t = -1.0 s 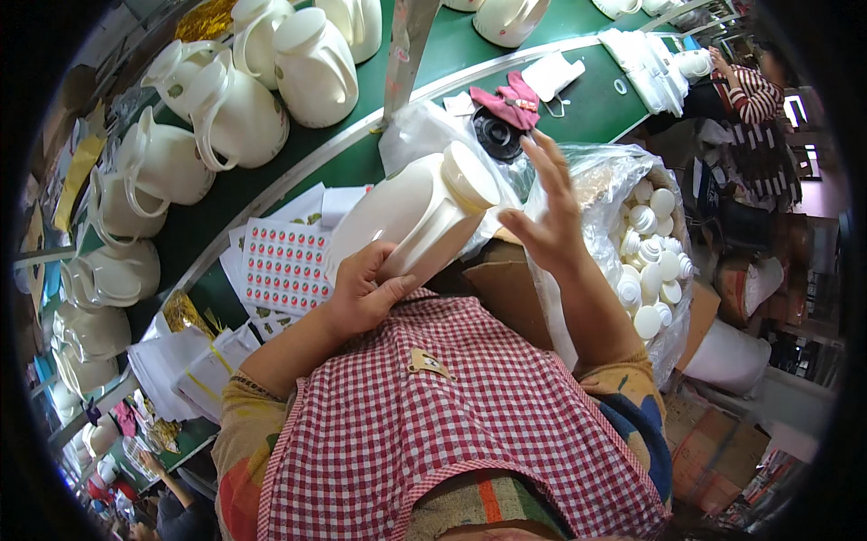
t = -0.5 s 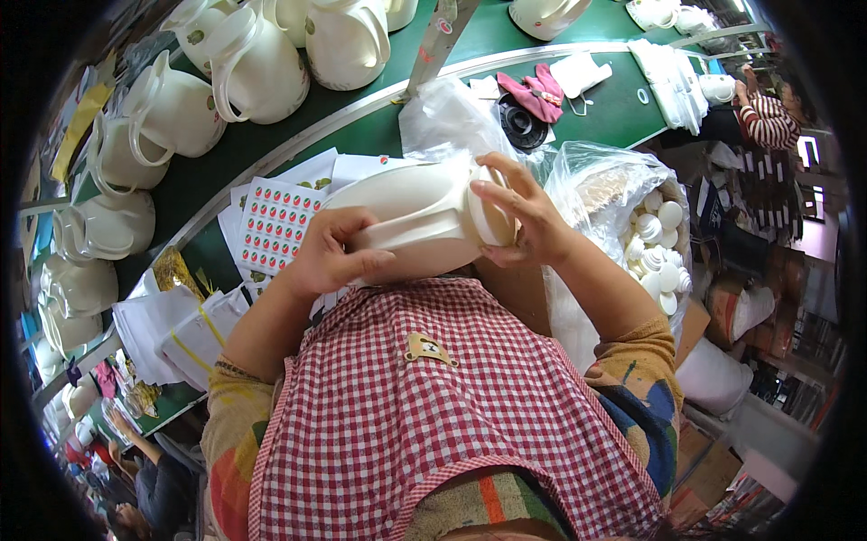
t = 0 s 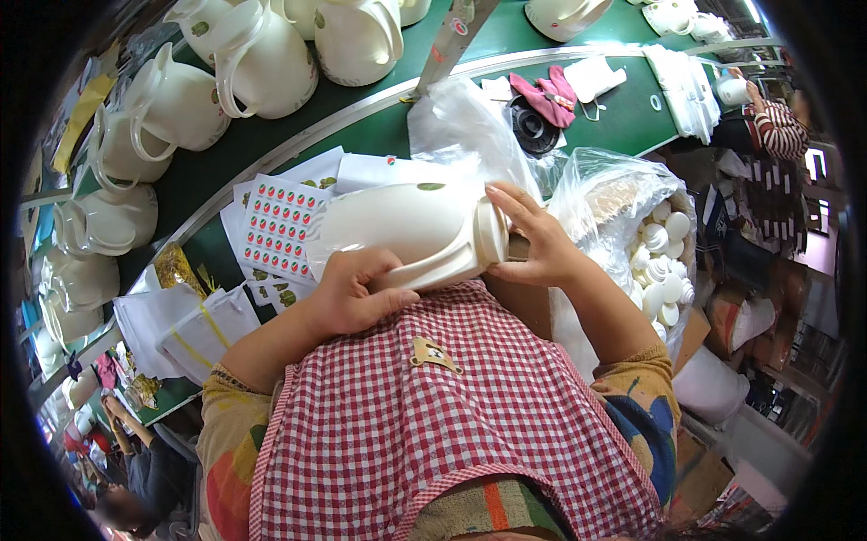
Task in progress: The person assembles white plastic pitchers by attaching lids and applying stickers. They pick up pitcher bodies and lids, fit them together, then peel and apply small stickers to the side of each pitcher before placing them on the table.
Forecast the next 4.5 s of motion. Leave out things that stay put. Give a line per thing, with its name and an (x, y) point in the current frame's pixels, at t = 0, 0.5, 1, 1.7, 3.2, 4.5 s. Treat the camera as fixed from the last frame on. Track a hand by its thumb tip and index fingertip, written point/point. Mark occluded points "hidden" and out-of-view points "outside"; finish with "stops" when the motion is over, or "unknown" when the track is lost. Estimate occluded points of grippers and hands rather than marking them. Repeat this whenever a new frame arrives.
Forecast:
white plastic pitcher: (400, 235) (384, 231) (368, 237) (323, 143) (325, 141) (363, 161)
white round pitcher lid: (493, 231) (470, 216) (452, 210) (287, 85) (285, 81) (307, 98)
left hand: (411, 299)/(401, 282) (398, 300)/(386, 287) (400, 311)/(386, 301) (305, 182)/(316, 189) (289, 175)/(298, 183) (358, 136)/(362, 130)
right hand: (498, 266)/(488, 194) (477, 256)/(473, 187) (442, 233)/(445, 181) (393, 164)/(397, 155) (390, 165)/(387, 155) (415, 209)/(405, 211)

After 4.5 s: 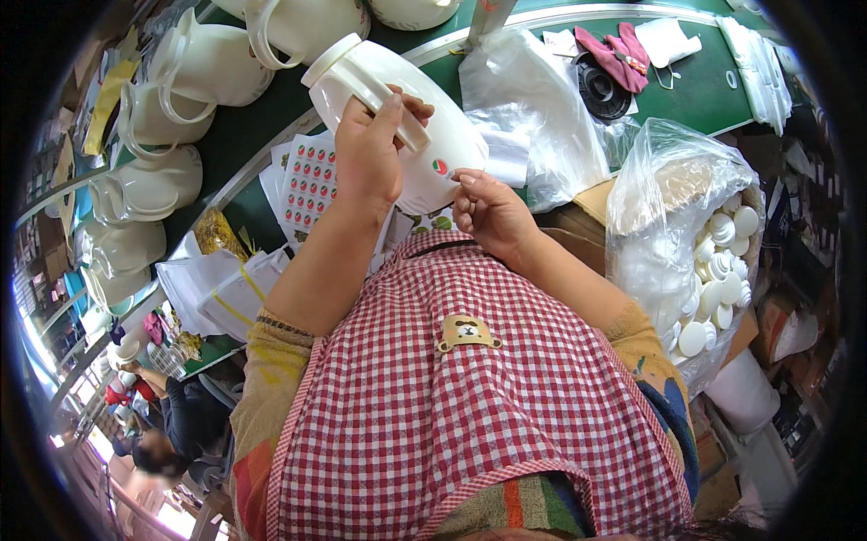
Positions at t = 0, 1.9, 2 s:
right hand: (465, 178)/(454, 179) (445, 158)/(490, 114) (446, 161)/(488, 121)

